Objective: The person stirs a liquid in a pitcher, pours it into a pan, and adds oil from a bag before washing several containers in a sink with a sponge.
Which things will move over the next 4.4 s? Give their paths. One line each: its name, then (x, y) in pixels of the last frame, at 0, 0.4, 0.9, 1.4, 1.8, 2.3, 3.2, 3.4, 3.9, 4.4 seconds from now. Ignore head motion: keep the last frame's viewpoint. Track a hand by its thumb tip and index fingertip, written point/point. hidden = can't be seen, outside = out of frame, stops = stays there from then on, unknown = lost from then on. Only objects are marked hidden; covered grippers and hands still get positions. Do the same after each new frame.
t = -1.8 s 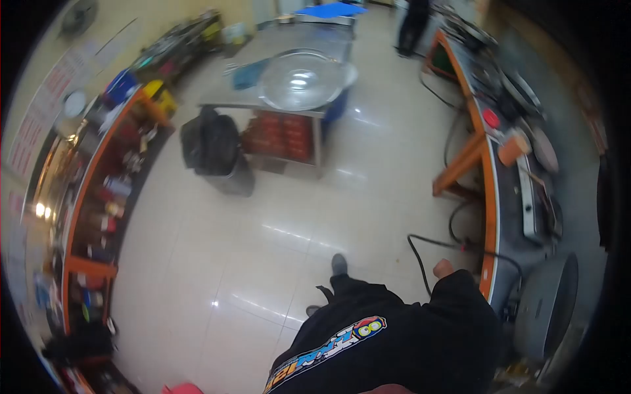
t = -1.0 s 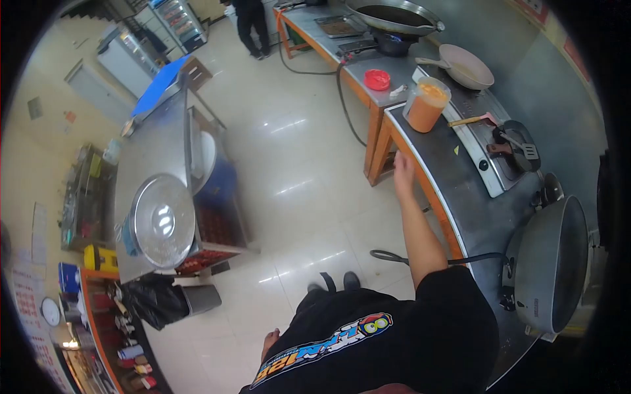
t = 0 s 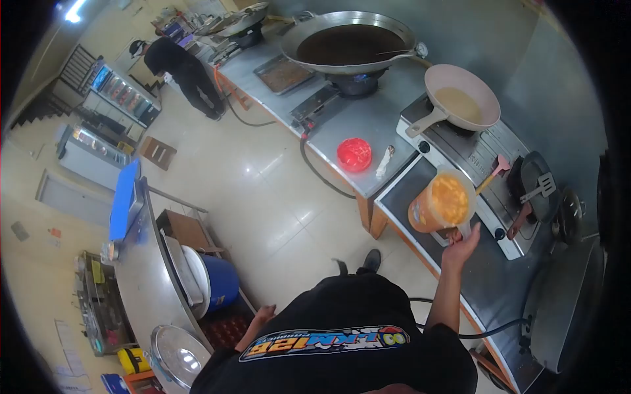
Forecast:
clear plastic pitcher with cartoon print: (440, 204) (467, 175) (492, 137) (493, 134) (495, 135) (505, 128) (496, 70) (501, 69) (492, 55) (488, 67)
small red plastic bowl: (354, 155) (354, 155) (354, 155) (354, 155) (349, 155) (359, 161) (365, 163) (357, 165) (320, 209) (307, 300)
left hand: (276, 308)/(273, 314) (325, 182)/(330, 189) (342, 159)/(341, 170) (336, 161)/(330, 167) (338, 161)/(335, 164) (343, 159)/(345, 162) (350, 158)/(350, 164) (341, 158)/(345, 161) (306, 218)/(315, 212) (297, 315)/(301, 303)
right hand: (479, 226)/(463, 233) (519, 189)/(501, 192) (521, 101)/(514, 121) (504, 81)/(508, 104) (489, 80)/(500, 97) (484, 73)/(499, 85) (477, 95)/(480, 94) (488, 102)/(489, 94) (496, 95)/(493, 87) (483, 101)/(484, 96)

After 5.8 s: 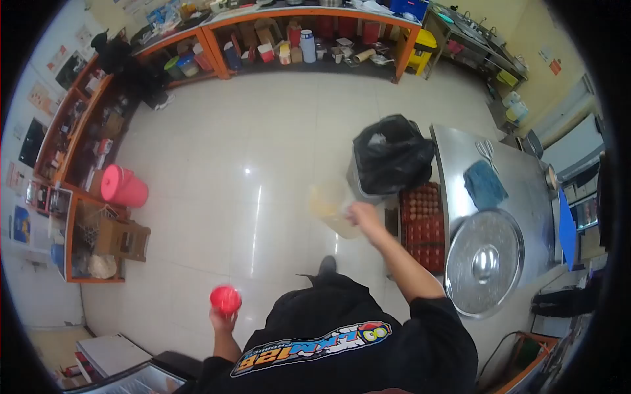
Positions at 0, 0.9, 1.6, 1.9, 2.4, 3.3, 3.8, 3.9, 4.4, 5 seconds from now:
clear plastic pitcher with cartoon print: (334, 207) (350, 70) (420, 61) (446, 111) (480, 75) (508, 45) (497, 54) stops
small red plastic bowl: (226, 299) (238, 66) (335, 53) (396, 40) (457, 44) (493, 42) (497, 47) stops
left hand: (216, 305)/(221, 297) (231, 68)/(233, 70) (332, 49)/(332, 53) (394, 35)/(393, 39) (454, 39)/(454, 43) (491, 39)/(491, 41) (495, 45)/(494, 46) stops
right hand: (351, 208)/(348, 215) (363, 83)/(358, 85) (424, 71)/(422, 76) (441, 118)/(436, 122) (483, 108)/(479, 114) (514, 53)/(512, 53) (500, 57)/(499, 59) (498, 61)/(497, 63) (487, 63)/(485, 64) (490, 56)/(491, 58)

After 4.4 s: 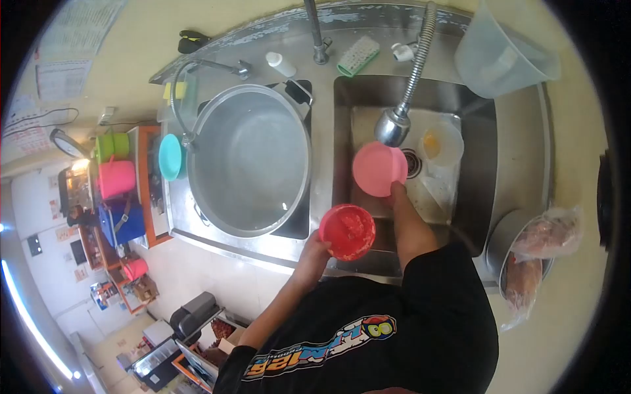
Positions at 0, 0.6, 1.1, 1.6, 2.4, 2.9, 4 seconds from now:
small red plastic bowl: (347, 231) (351, 224) (335, 244) (325, 245) (360, 230) (365, 223) (370, 193)
pink plastic plate: (380, 168) (386, 159) (380, 163) (376, 153) (548, 152) (532, 27) (524, 28)
left hand: (328, 242)/(336, 226) (338, 232)/(343, 221) (318, 257)/(324, 240) (309, 264)/(315, 246) (340, 252)/(350, 232) (344, 240)/(355, 226) (367, 185)/(362, 185)
right hand: (391, 178)/(387, 176) (402, 168)/(407, 169) (399, 177)/(398, 174) (391, 166)/(395, 160) (536, 170)/(532, 160) (554, 58)/(538, 60) (425, 126)/(438, 119)

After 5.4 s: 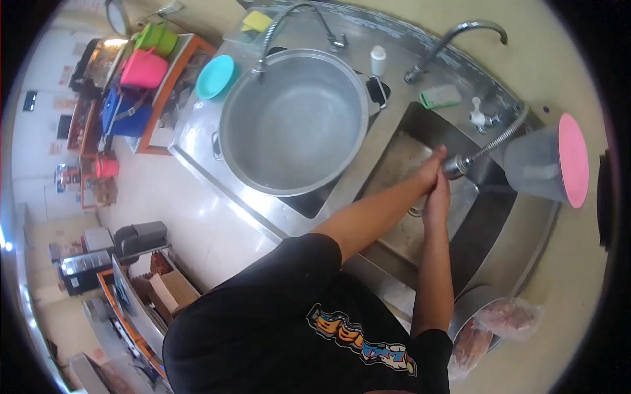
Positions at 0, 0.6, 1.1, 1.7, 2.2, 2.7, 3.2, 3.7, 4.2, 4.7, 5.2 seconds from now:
jug of blue dish soap: hidden hidden hidden (394, 340) (394, 340) (400, 340) (399, 361) (308, 374) (137, 251) (126, 189) (113, 132)
white jug cap: hidden hidden hidden (388, 358) (388, 358) (391, 356) (390, 379) (331, 376) (115, 233) (89, 171) (132, 103)
left hand: (441, 146)/(452, 162) (413, 198)/(420, 202) (286, 180)/(292, 180) (234, 167)/(239, 166) (247, 200)/(247, 199) (231, 241)/(220, 238) (246, 252)/(237, 244) (254, 275)/(258, 270) (139, 241)/(133, 226) (123, 162)/(112, 142) (159, 93)/(163, 92)
right hand: (443, 169)/(436, 161) (433, 180)/(431, 181) (387, 212)/(387, 219) (341, 221)/(343, 224) (346, 335)/(345, 327) (404, 347)/(404, 341) (401, 368)/(403, 364) (310, 385)/(316, 385) (138, 255)/(148, 252) (127, 181)/(131, 170) (111, 132)/(119, 104)

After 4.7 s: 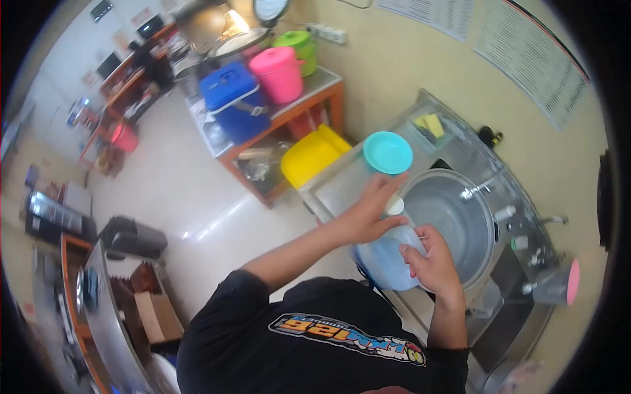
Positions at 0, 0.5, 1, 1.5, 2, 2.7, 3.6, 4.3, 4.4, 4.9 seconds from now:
jug of blue dish soap: (389, 256) (401, 155) (426, 136) (429, 134) (428, 129) (421, 86) outside outside outside outside
white jug cap: (394, 206) (386, 134) hidden hidden hidden (390, 72) outside outside outside outside
left hand: (401, 218)/(405, 183) (404, 151)/(403, 152) (425, 164)/(432, 172) (422, 171)/(429, 177) (421, 163)/(431, 173) (407, 100)/(407, 102) (408, 391)/outside outside outside (440, 377)/(444, 377)
right hand: (404, 248)/(410, 237) (432, 179)/(441, 152) (447, 93)/(449, 98) (440, 98)/(442, 105) (439, 95)/(442, 104) (451, 114)/(462, 121) outside outside outside outside

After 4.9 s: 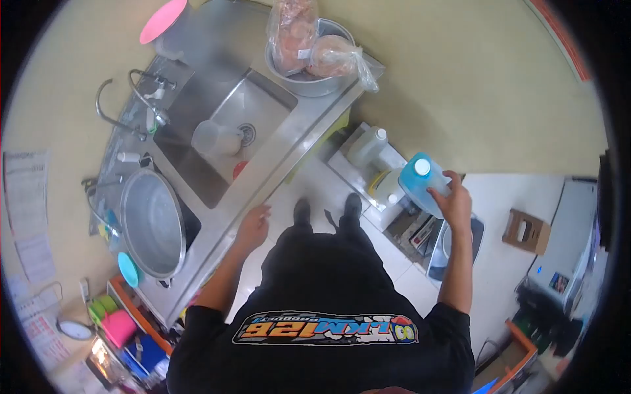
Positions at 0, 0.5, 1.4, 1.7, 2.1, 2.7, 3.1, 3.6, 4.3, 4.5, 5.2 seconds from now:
jug of blue dish soap: (424, 184) (415, 158) (394, 161) (400, 163) stops
white jug cap: (422, 166) (414, 138) (364, 176) (333, 199) hidden hidden hidden hidden hidden hidden hidden
left hand: (264, 220)/(269, 209) (283, 325)/(278, 323) (273, 321)/(273, 319) (241, 310)/(242, 309) (247, 331)/(250, 331) (261, 334)/(264, 335) (227, 322)/(234, 323) (233, 321)/(239, 322) (229, 318)/(236, 319) (194, 322)/(202, 321) (128, 230)/(136, 222)
right hand: (432, 191)/(448, 175) (422, 155)/(428, 149) (383, 151)/(388, 142) (252, 176)/(252, 170) (171, 91)/(173, 95) (145, 99)/(148, 102) (143, 102)/(148, 101) (141, 98)/(148, 99) (119, 180)/(122, 176) (111, 178)/(112, 170) (126, 234)/(129, 233)

